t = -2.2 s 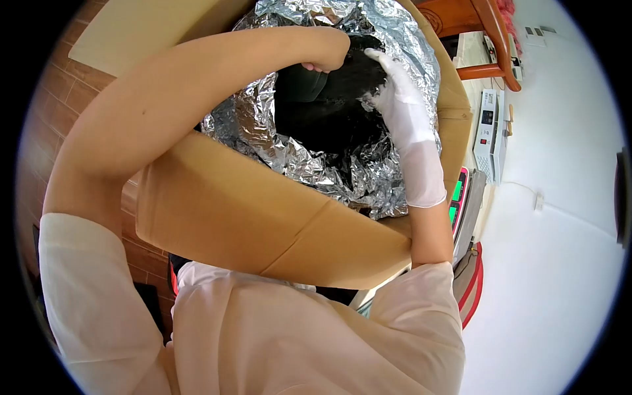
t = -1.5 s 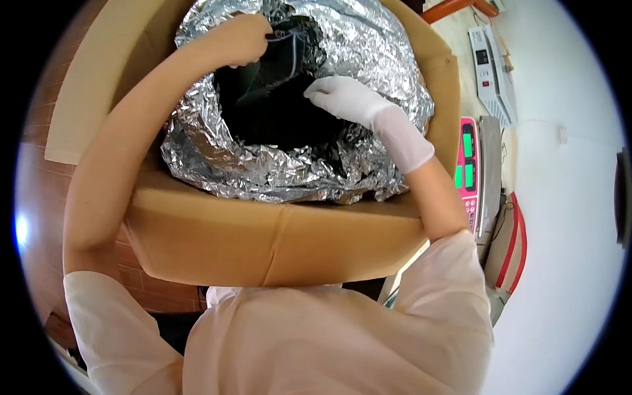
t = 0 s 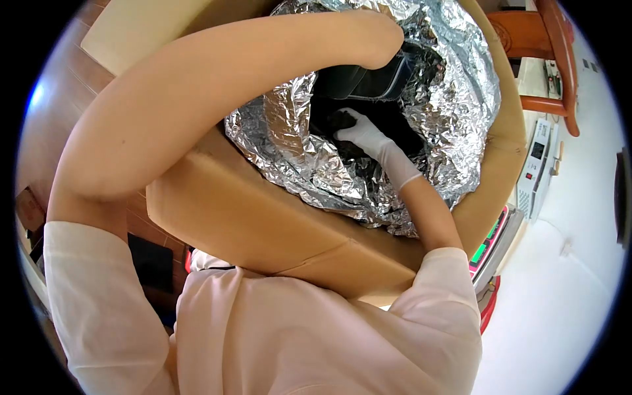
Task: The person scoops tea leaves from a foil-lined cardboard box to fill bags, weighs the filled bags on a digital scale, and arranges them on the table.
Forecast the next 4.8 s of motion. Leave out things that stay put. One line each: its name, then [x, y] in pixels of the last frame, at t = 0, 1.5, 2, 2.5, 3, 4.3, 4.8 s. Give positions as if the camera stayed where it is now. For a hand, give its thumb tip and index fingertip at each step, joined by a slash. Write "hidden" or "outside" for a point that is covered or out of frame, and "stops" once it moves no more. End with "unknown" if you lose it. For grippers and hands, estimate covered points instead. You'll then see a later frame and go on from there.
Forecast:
green stand-up tea pouch: [361, 79] [358, 113] [364, 102] [362, 95] [377, 109] [374, 80] [397, 92]
left hand: [371, 49]/[366, 49] [378, 94]/[398, 52] [379, 74]/[374, 67] [377, 68]/[376, 60] [382, 71]/[374, 68] [381, 52]/[376, 50] [387, 71]/[388, 65]
right hand: [334, 137]/[333, 114] [409, 119]/[400, 92] [440, 130]/[426, 123] [437, 118]/[416, 108] [440, 113]/[425, 96] [319, 142]/[327, 105] [336, 139]/[340, 111]

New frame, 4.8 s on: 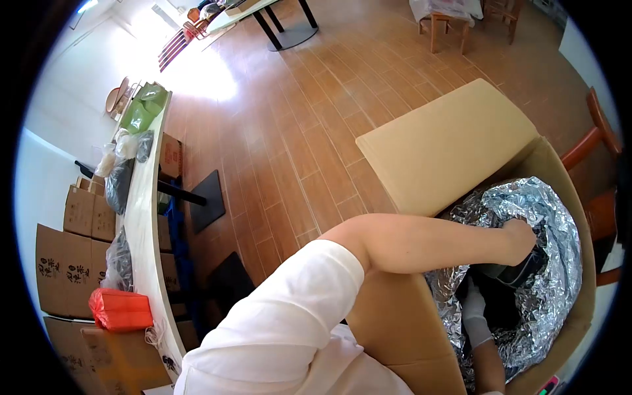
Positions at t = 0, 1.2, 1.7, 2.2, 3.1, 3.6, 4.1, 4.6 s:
left hand: [511, 253]/[513, 248] [521, 255]/[520, 257] [532, 256]/[542, 251] [536, 256]/[547, 248] [529, 262]/[530, 257] [522, 254]/[523, 249] stops
right hand: [460, 296]/[472, 276] [563, 293]/[551, 283] [549, 299]/[541, 297] [509, 301]/[511, 312] unknown

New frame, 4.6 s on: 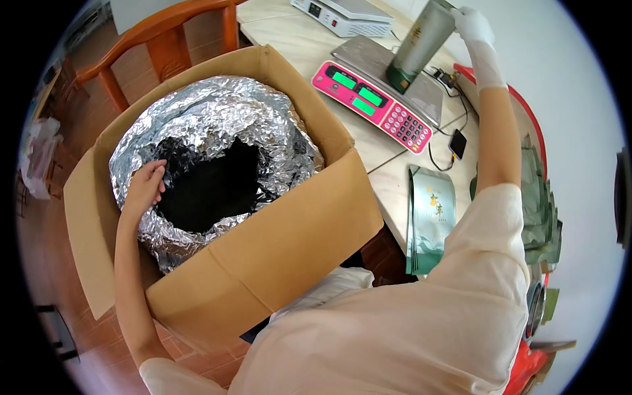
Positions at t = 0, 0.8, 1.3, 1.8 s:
green stand-up tea pouch: [420, 46] [158, 160] [182, 184] [175, 180]
left hand: [161, 168]/[166, 164] [115, 144]/[133, 174] [168, 175]/[171, 191] [157, 177]/[159, 179]
right hand: [453, 7]/[459, 10] [172, 130]/[191, 125] [189, 187]/[199, 183] [193, 160]/[189, 163]

